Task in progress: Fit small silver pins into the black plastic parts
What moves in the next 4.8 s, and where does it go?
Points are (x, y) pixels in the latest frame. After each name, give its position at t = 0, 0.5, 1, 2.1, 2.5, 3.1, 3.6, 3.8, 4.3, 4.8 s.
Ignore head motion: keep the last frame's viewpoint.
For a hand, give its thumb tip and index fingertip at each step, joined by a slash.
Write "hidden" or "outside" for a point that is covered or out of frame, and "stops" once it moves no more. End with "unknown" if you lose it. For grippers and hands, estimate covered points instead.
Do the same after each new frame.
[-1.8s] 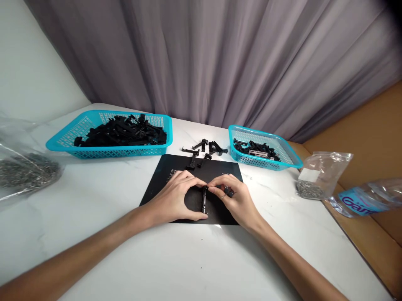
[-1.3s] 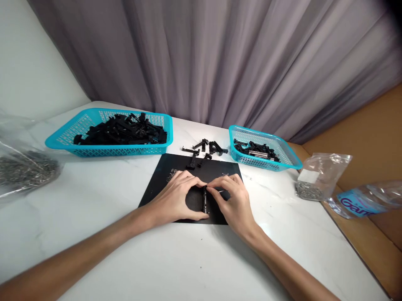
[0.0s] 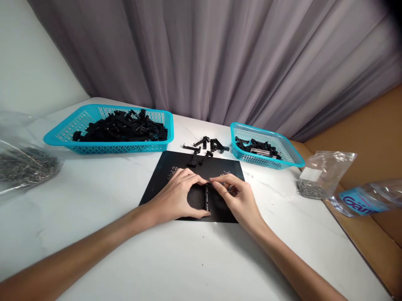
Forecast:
black plastic part: (207, 197) (207, 197) (207, 197) (206, 197) (206, 183) (264, 146) hidden hidden hidden hidden
black plastic part: (193, 157) (193, 157) (193, 157) (193, 157) (193, 157) (193, 157) (193, 165) (197, 176) (203, 178) (205, 180)
left hand: (208, 214)/(206, 188) (209, 214)/(208, 187) (209, 214)/(208, 187) (208, 214)/(208, 185) (209, 197)/(208, 172) (191, 171)/(190, 172) (197, 172)/(196, 171) (199, 186)/(204, 176) (210, 193)/(209, 165) (213, 196)/(208, 168)
right hand: (215, 183)/(210, 182) (208, 183)/(210, 184) (239, 165)/(223, 176) (227, 170)/(219, 184) (209, 188)/(209, 184) (266, 150)/(262, 145) (236, 171)/(226, 166) (226, 176)/(221, 167) (228, 172)/(221, 169) (233, 168)/(228, 169)

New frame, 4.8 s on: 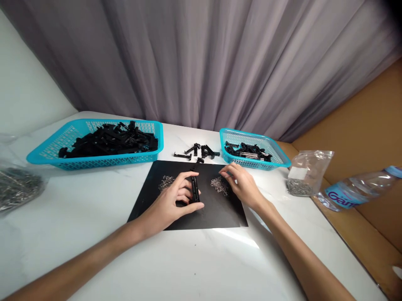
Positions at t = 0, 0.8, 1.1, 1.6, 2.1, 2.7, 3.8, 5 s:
black plastic part: (195, 189) (195, 193) (195, 193) (197, 191) (197, 200) (198, 200) (201, 200) (202, 201)
thin metal tool: hidden hidden hidden (228, 185) (231, 187) (226, 189) hidden (212, 185)
left hand: (204, 204)/(199, 177) (197, 186)/(199, 181) (193, 181)/(195, 183) (201, 194)/(202, 187) (206, 209)/(201, 198) (205, 209)/(200, 199) (208, 220)/(205, 185) (207, 222)/(204, 186)
right hand: (224, 174)/(219, 175) (227, 176)/(221, 172) (231, 194)/(224, 191) (230, 184)/(229, 185) (226, 190)/(227, 192) (223, 193)/(218, 192) (211, 190)/(211, 190) (213, 187)/(212, 187)

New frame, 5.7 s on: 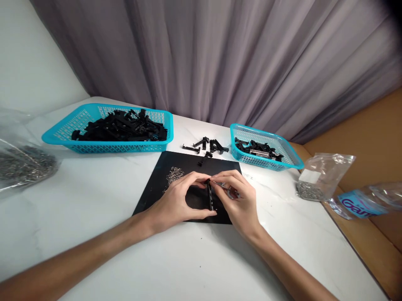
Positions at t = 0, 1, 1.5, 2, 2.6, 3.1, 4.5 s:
black plastic part: (210, 196) (208, 193) (207, 192) (207, 197) (207, 194) (207, 197) (178, 148)
thin metal tool: hidden (214, 202) hidden hidden hidden (215, 184) hidden
left hand: (215, 215)/(212, 182) (211, 206)/(214, 178) (208, 207)/(212, 178) (207, 210)/(215, 183) (207, 212)/(212, 180) (208, 214)/(212, 182) (189, 159)/(181, 141)
right hand: (216, 183)/(211, 183) (220, 190)/(207, 180) (216, 177)/(212, 174) (211, 182)/(214, 180) (242, 165)/(224, 175) (224, 175)/(214, 183) (184, 202)/(177, 203)

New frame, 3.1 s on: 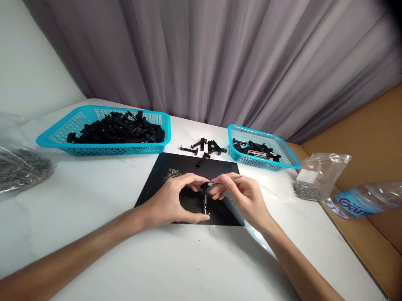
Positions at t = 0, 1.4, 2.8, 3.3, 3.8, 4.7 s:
black plastic part: (205, 199) (176, 151) (196, 181) (197, 187) (196, 189) (193, 181)
thin metal tool: (212, 186) hidden hidden hidden hidden (203, 192)
left hand: (206, 216)/(209, 184) (186, 161)/(178, 143) (195, 193)/(203, 166) (194, 197)/(205, 173) (193, 197)/(204, 176) (193, 192)/(199, 169)
right hand: (221, 177)/(211, 185) (181, 204)/(175, 206) (202, 191)/(198, 196) (200, 198)/(198, 202) (195, 199)/(199, 200) (210, 186)/(204, 192)

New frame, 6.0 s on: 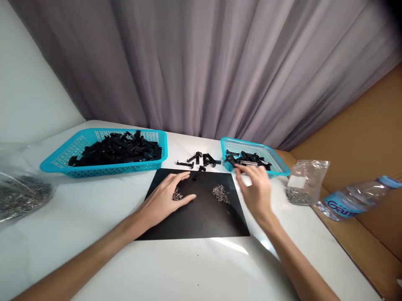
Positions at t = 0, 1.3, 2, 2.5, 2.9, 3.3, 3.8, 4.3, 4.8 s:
black plastic part: (199, 173) (195, 195) (206, 200) (205, 208) (205, 211) (205, 206) (206, 208) (205, 209) (208, 211)
left hand: (194, 195)/(193, 174) (198, 200)/(202, 190) (209, 206)/(211, 199) (215, 217)/(212, 204) (212, 224)/(212, 202) (212, 217)/(212, 197) (211, 225)/(210, 194) (210, 225)/(209, 196) (211, 228)/(210, 199)
right hand: (237, 172)/(234, 169) (219, 193)/(216, 197) (211, 201)/(207, 204) (214, 199)/(208, 200) (219, 197)/(212, 196) (222, 197)/(214, 197) (225, 198)/(216, 199) (225, 199)/(216, 200) (216, 198)/(213, 200)

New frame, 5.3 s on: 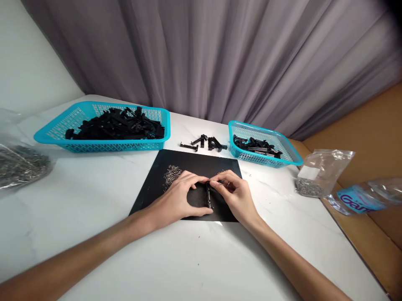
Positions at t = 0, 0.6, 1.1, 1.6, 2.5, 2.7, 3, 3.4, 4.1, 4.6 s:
thin metal tool: hidden hidden (222, 190) (214, 205) hidden hidden hidden hidden hidden hidden
right hand: (213, 181)/(210, 184) (214, 182)/(209, 185) (215, 182)/(213, 184) (220, 191)/(212, 188) (210, 181)/(213, 184) (208, 184)/(215, 185) (215, 186)/(216, 183) stops

